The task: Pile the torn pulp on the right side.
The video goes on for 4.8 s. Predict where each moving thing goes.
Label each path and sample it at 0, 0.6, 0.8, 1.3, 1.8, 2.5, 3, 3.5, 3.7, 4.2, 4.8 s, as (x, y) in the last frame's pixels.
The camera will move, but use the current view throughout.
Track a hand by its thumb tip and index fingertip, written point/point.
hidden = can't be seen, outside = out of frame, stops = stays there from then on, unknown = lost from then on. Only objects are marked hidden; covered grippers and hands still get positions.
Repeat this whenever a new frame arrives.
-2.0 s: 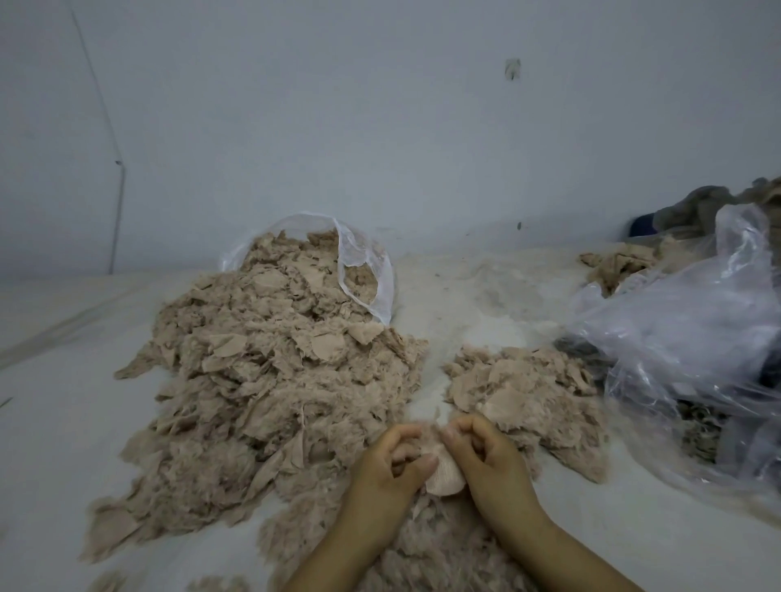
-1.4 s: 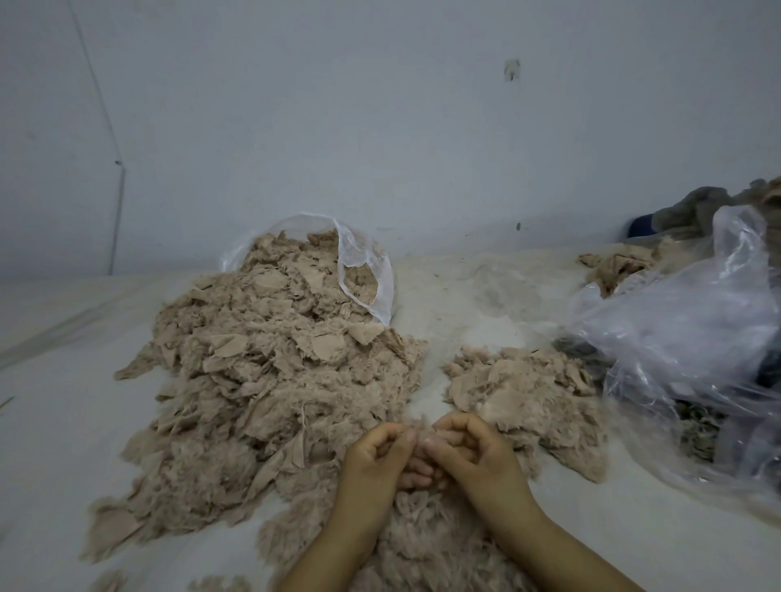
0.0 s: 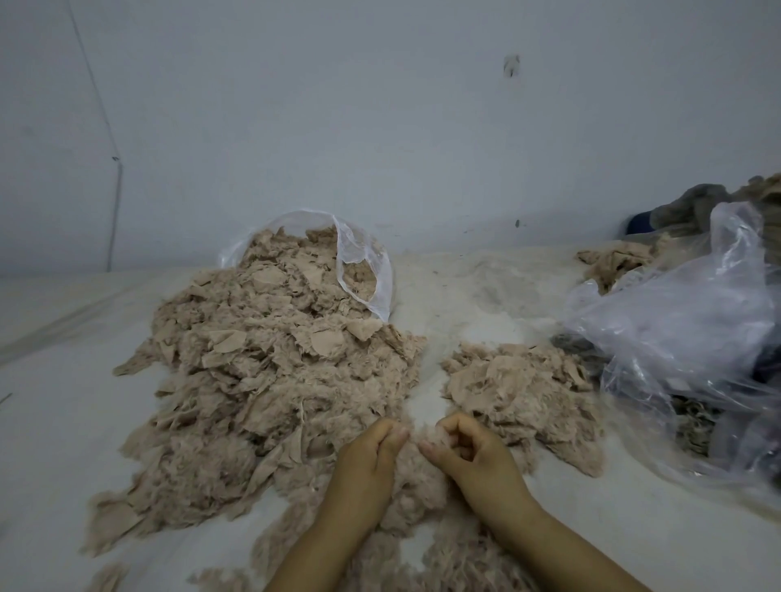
fluffy beige pulp piece: (419, 468) (423, 470) (432, 454) (452, 417) (427, 451) (431, 456) (411, 449) (453, 435) (470, 395) hidden hidden
left hand: (403, 428)/(395, 457) (431, 452)/(425, 446) (435, 469)/(430, 462) (397, 477)/(411, 475) (416, 430)/(418, 427) (426, 440)/(427, 454) (441, 450)/(423, 410) (453, 465)/(446, 455) (434, 467)/(441, 472) (415, 444)/(416, 459) (406, 443)/(407, 456)
right hand: (415, 443)/(434, 449) (428, 428)/(434, 434) (438, 424)/(451, 434) (452, 416)/(457, 422) (429, 433)/(433, 428) (430, 426)/(430, 443) (417, 449)/(413, 452) (456, 405)/(457, 422) (462, 413)/(465, 394) (448, 418)/(457, 433) (434, 453)/(428, 446)

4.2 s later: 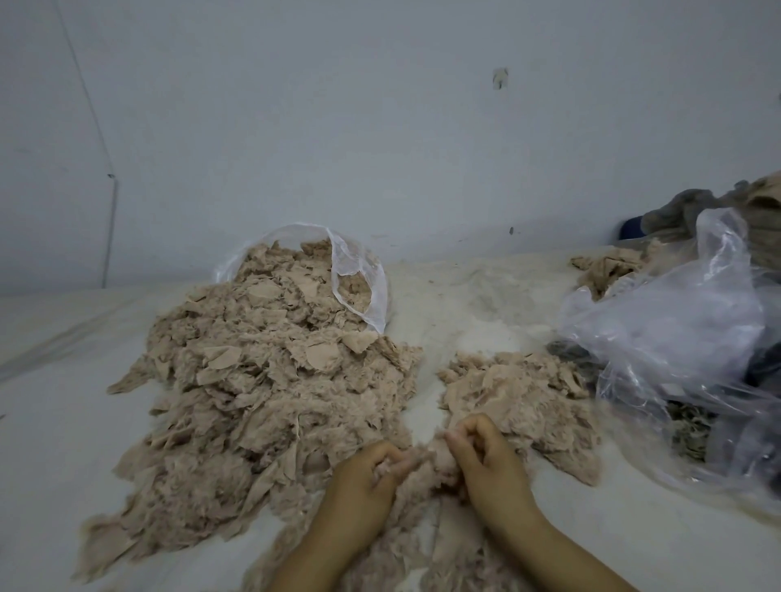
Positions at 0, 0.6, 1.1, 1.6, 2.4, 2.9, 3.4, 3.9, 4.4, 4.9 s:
left hand: (412, 458)/(413, 473) (403, 457)/(404, 470) (427, 487)/(412, 492) (433, 457)/(431, 456) (412, 446)/(381, 480) (439, 475)/(424, 478) (414, 447)/(421, 476) (409, 440)/(414, 469) (396, 430)/(395, 461) (404, 436)/(399, 467)
right hand: (444, 430)/(453, 446) (431, 466)/(425, 460) (450, 431)/(459, 424) (438, 439)/(440, 432) (486, 416)/(488, 422) (423, 444)/(435, 470) (426, 435)/(433, 466) (408, 461)/(413, 464) (419, 467)/(431, 454) (438, 447)/(419, 449)

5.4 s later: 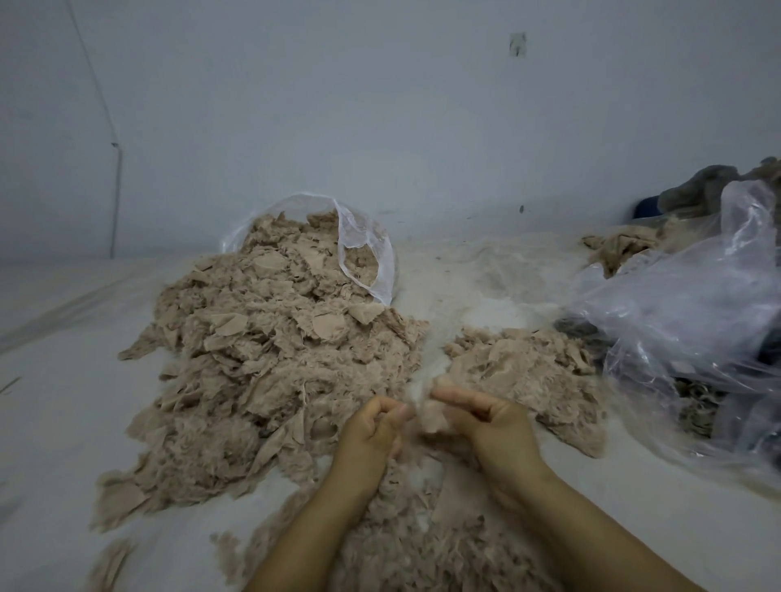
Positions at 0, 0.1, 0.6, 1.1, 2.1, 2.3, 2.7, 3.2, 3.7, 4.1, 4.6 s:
ragged beige pulp clump: (436, 415) (469, 386) hidden hidden hidden hidden hidden hidden hidden hidden hidden
small beige pulp tuft: hidden hidden (455, 435) (438, 461) (459, 428) (472, 405) hidden hidden hidden hidden hidden
beige pulp flake: hidden hidden hidden hidden hidden hidden (418, 462) (434, 430) (424, 448) (436, 439) (461, 410)
left hand: (403, 401)/(405, 421) (387, 393)/(391, 417) (421, 447)/(426, 427) (419, 432)/(423, 408) (422, 429)/(426, 422) (410, 432)/(418, 424) (390, 482)/(409, 466) (429, 429)/(430, 404) (423, 406)/(421, 433) (416, 409)/(422, 430) (423, 423)/(415, 453)
right hand: (440, 411)/(430, 396) (477, 385)/(463, 372) (476, 417)/(462, 402) (438, 438)/(450, 440) (470, 410)/(459, 396) (469, 412)/(463, 391) (420, 435)/(427, 442) (451, 405)/(452, 405) (430, 414)/(434, 429) (433, 411)/(432, 422) (459, 384)/(466, 394)

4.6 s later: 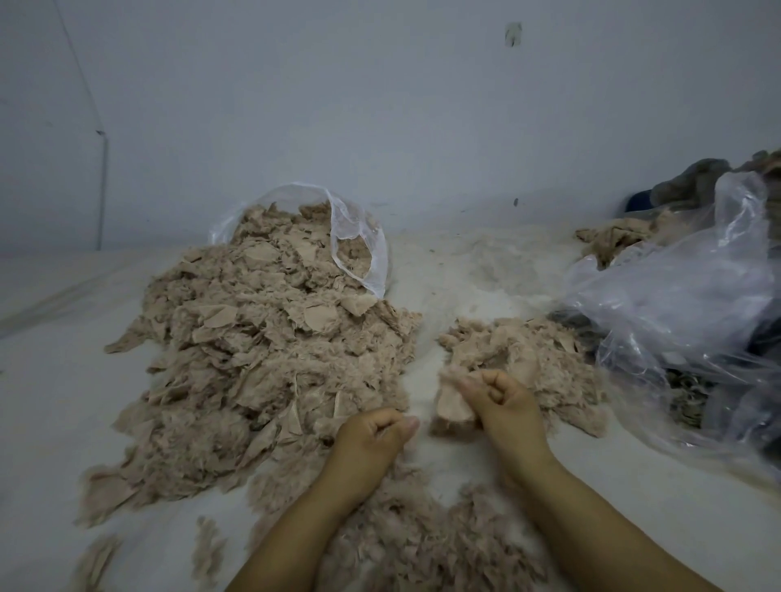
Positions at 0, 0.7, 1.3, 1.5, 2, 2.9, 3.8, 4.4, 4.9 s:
thin beige pulp scrap: hidden (417, 417) (417, 404) (416, 432) (441, 423) (418, 424) (430, 444) hidden hidden
left hand: (416, 416)/(408, 447) (396, 409)/(407, 406) (414, 416)/(409, 395) (416, 433)/(414, 417) (423, 416)/(421, 451) (413, 409)/(415, 403) (414, 411)/(416, 418) (418, 502)/(423, 467) (410, 425)/(403, 440)
right hand: (452, 376)/(460, 387) (441, 399)/(435, 412) (435, 405)/(432, 403) (407, 419)/(409, 425) (435, 404)/(437, 402) (416, 400)/(415, 419) (414, 408)/(416, 419) (407, 421)/(421, 426) (409, 433)/(421, 441)

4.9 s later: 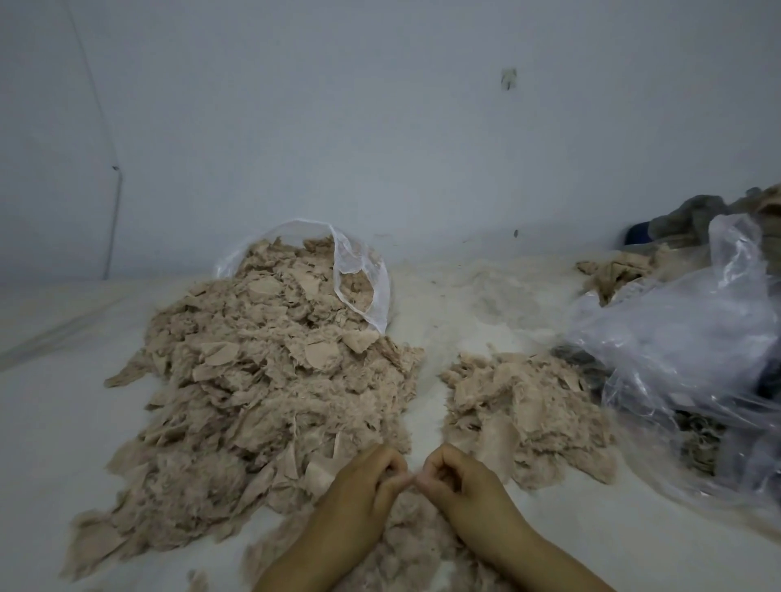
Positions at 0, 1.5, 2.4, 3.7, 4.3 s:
fibrous beige pulp clump: (412, 491) (420, 481) (442, 447) (424, 472) (416, 472)
left hand: (411, 467)/(404, 484) (427, 496)/(420, 492) (381, 435)/(392, 465) (403, 457)/(411, 425) (411, 447)/(412, 474)
right hand: (411, 476)/(422, 485) (422, 478)/(441, 478) (432, 433)/(426, 443) (438, 425)/(434, 453) (408, 463)/(417, 464)

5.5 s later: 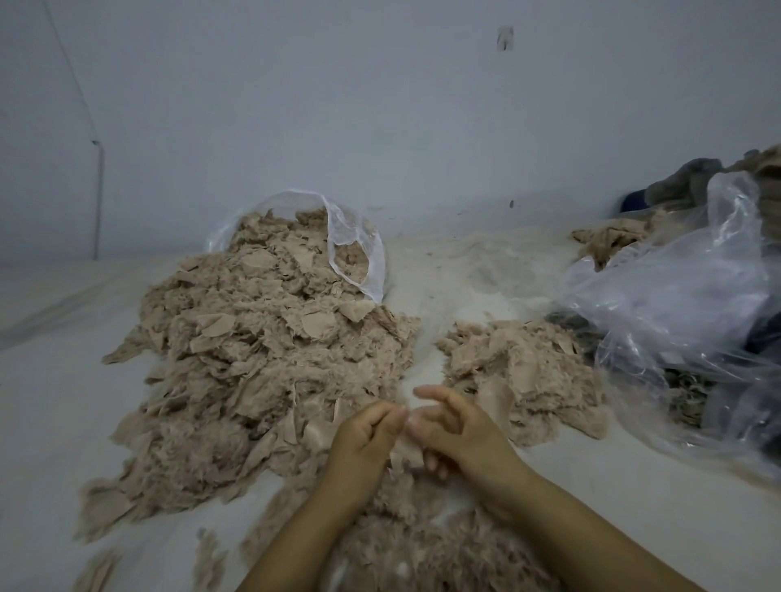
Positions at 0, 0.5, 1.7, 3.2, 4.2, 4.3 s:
fibrous beige pulp clump: (409, 446) (457, 384) hidden hidden hidden hidden
soft beige pulp shred: hidden hidden (425, 434) (417, 437) (407, 434) (403, 430)
left hand: (402, 406)/(413, 427) (413, 472)/(415, 432) (424, 443)/(426, 429) (403, 421)/(404, 413) (403, 408)/(399, 398) (421, 427)/(408, 408)
right hand: (406, 423)/(408, 406) (450, 391)/(452, 376) (421, 407)/(433, 418) (418, 413)/(426, 424) (423, 426)/(407, 428) (419, 424)/(403, 417)

